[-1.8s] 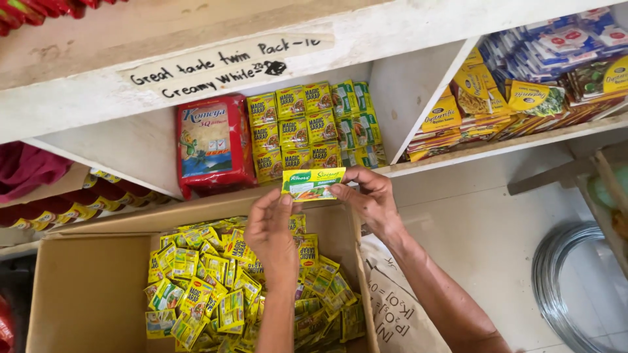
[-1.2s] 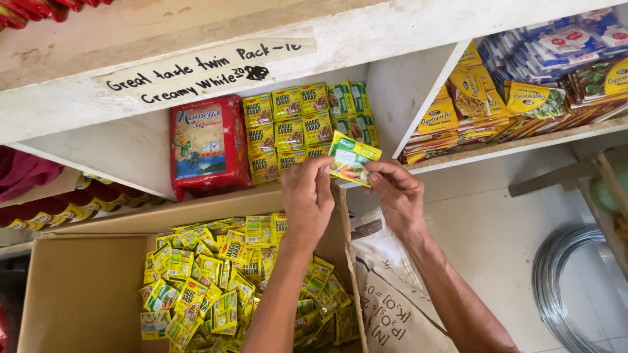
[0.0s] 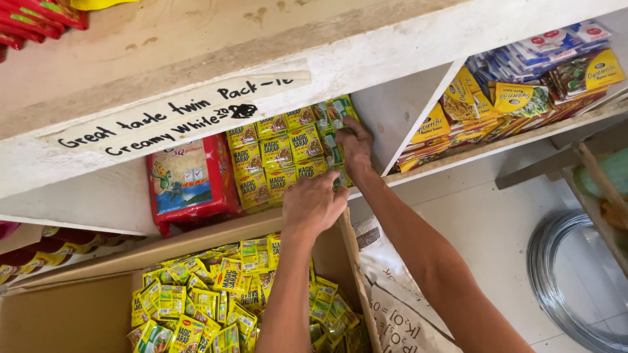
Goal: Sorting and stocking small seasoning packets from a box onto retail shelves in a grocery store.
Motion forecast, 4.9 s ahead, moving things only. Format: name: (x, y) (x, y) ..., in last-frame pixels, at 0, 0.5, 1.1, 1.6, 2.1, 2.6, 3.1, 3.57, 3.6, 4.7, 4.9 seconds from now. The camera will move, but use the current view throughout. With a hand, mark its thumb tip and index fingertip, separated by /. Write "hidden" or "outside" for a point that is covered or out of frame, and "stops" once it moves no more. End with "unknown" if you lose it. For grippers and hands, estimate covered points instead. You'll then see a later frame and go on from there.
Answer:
green and yellow Knorr packet: (341, 116) (345, 112) (346, 108) (331, 93) stops
green and yellow Knorr packet: (153, 338) (153, 338) (153, 338) (153, 338) (153, 338) (153, 338) (120, 352) outside outside outside (126, 322)
left hand: (341, 190)/(335, 175) (341, 188)/(335, 172) (343, 186)/(337, 170) (320, 174)/(321, 156) (158, 264)/(149, 250) (127, 307)/(129, 302) (170, 296)/(154, 306) (181, 304)/(160, 302) (182, 303)/(166, 299) (143, 294)/(122, 283) (176, 277)/(167, 267)
right hand: (339, 133)/(341, 120) (344, 125)/(354, 107) (328, 137)/(334, 113) (331, 145)/(325, 132) (241, 271)/(237, 262) (244, 299)/(240, 284) (237, 319)/(230, 306) outside/(190, 338) (200, 349)/(195, 331) (186, 283)/(173, 259) (198, 263)/(193, 255)

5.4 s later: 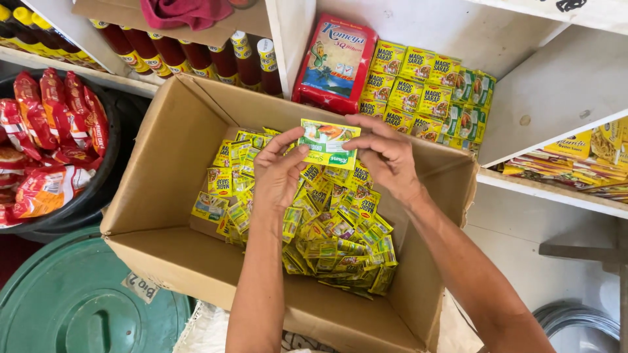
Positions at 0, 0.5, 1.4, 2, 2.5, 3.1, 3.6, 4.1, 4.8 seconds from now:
green and yellow Knorr packet: (329, 144) (326, 144) (330, 147) (424, 117) (511, 113) (482, 130) (470, 125) (467, 124) (466, 121)
left hand: (303, 149)/(300, 131) (313, 150)/(302, 126) (320, 155)/(298, 136) (339, 163)/(333, 133) (461, 151)/(472, 129) (477, 152)/(466, 150) stops
right hand: (364, 153)/(348, 146) (350, 147)/(348, 144) (342, 178)/(340, 157) (432, 126)/(435, 120) (500, 144)/(511, 135) (478, 149)/(482, 143) (463, 139)/(465, 136) (457, 144)/(458, 133) (439, 123)/(448, 113)

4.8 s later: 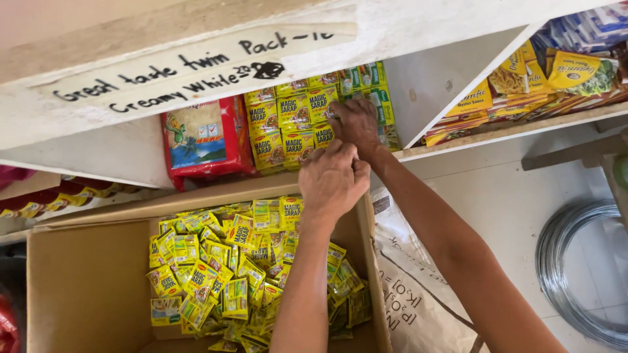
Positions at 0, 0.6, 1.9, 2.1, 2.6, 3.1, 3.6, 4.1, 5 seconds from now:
green and yellow Knorr packet: (353, 106) (331, 102) stops
yellow Magic Sarap packet: hidden hidden hidden hidden hidden (220, 275) (226, 235) (150, 246) (144, 254)
left hand: (357, 163)/(352, 162) (290, 167)/(290, 159) (91, 291)/(73, 294) (86, 295)/(71, 297) (64, 322)/(55, 322) (79, 297)/(74, 293) (138, 251)/(123, 248) (156, 261)/(146, 252) (144, 267)/(140, 255)
right hand: (330, 120)/(332, 106) (318, 135)/(318, 135) (254, 288)/(226, 292) (259, 273)/(228, 274) (229, 312)/(226, 301) (233, 269)/(235, 259) (228, 234)/(225, 222) (217, 286)/(221, 270) (215, 247)/(214, 237)

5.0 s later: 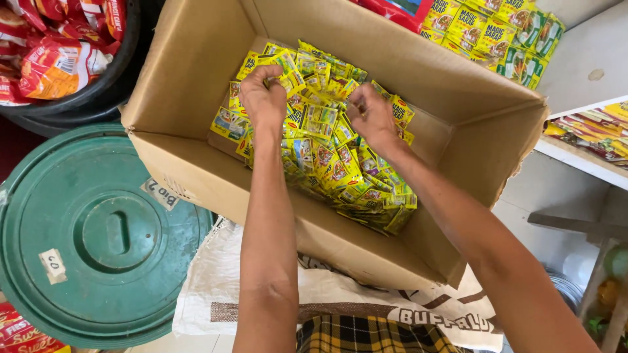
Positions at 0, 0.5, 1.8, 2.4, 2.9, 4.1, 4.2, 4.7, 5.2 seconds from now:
blue and yellow Knorr packet: (297, 156) (296, 152) (337, 99) (366, 94) (487, 77) (517, 84) stops
left hand: (272, 83)/(278, 71) (270, 84)/(270, 65) (333, 95)/(324, 79) (337, 96)/(341, 83) (346, 102)/(350, 89) (534, 121)/(541, 90) (534, 121)/(541, 90) (531, 122)/(538, 89) (531, 122)/(535, 91)
right hand: (345, 112)/(350, 103) (313, 152)/(308, 147) (346, 110)/(348, 96) (372, 103)/(371, 96) (471, 102)/(494, 76) (503, 98)/(507, 98) (500, 99)/(503, 99) (500, 98)/(499, 100) (501, 105)/(498, 102)

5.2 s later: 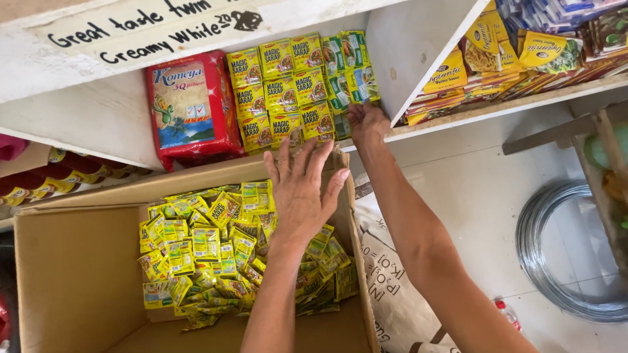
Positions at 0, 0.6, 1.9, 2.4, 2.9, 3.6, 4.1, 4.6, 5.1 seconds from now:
blue and yellow Knorr packet: (157, 294) (157, 294) (157, 294) (157, 294) (157, 294) (157, 294) (157, 288) (158, 282) (158, 275)
left hand: (345, 172)/(329, 142) (345, 172)/(328, 142) (341, 182)/(327, 151) (326, 185)/(311, 150) (78, 257)/(42, 251) (29, 324)/(12, 326) (30, 320)/(6, 325) (33, 313)/(6, 320) (39, 301)/(14, 306)
right hand: (368, 102)/(364, 101) (338, 120)/(335, 118) (329, 141)/(329, 116) (287, 136)/(286, 133) (160, 284)/(158, 266) (160, 300)/(142, 298) (151, 294)/(138, 284) (160, 292)/(150, 273) (179, 268)/(165, 267)

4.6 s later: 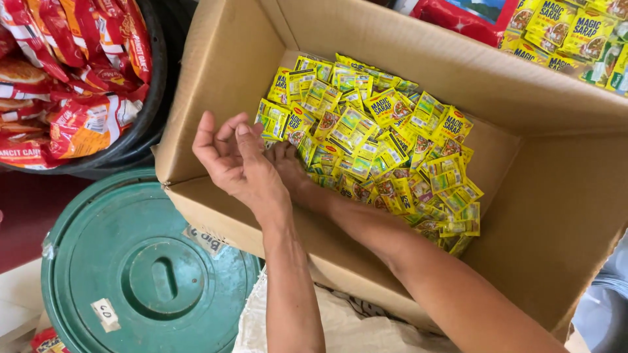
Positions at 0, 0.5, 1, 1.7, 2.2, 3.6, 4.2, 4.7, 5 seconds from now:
blue and yellow Knorr packet: (278, 157) (286, 155) (347, 215) (429, 170) (471, 155) (487, 153) (536, 113) (534, 124) (556, 149)
purple and yellow Knorr packet: hidden hidden hidden hidden hidden (430, 182) (444, 150) (446, 141) (448, 134)
left hand: (242, 127)/(211, 117) (242, 116)/(214, 105) (255, 111)/(227, 97) (314, 129)/(311, 111) (419, 225)/(441, 210) (421, 190)/(425, 176) (438, 144)/(437, 135) (448, 152)/(445, 117) (450, 148)/(439, 95)
right hand: (268, 171)/(269, 147) (309, 162)/(290, 151) (368, 208)/(358, 207) (459, 183)/(452, 173) (484, 164)/(487, 151) (500, 163)/(511, 154) (540, 133)/(544, 120) (526, 149)/(533, 129) (545, 149)/(568, 143)

